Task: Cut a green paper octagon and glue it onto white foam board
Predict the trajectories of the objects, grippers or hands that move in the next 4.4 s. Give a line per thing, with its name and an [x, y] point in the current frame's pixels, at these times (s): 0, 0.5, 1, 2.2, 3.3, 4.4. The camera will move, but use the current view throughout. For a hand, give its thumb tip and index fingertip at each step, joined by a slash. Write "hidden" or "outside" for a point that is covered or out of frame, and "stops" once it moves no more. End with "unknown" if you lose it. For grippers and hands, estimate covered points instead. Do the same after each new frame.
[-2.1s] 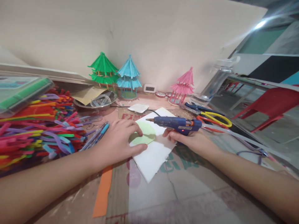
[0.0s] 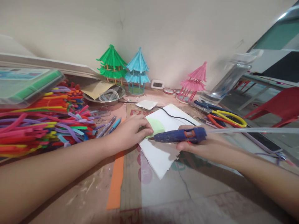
blue hot glue gun: [180, 136] [176, 136] [176, 137] [183, 133] [189, 128] [189, 125]
right hand: [171, 145]/[181, 144] [165, 145]/[182, 146] [165, 146]/[184, 146] [173, 141]/[171, 140] [181, 138]/[188, 139] [181, 132]/[189, 132]

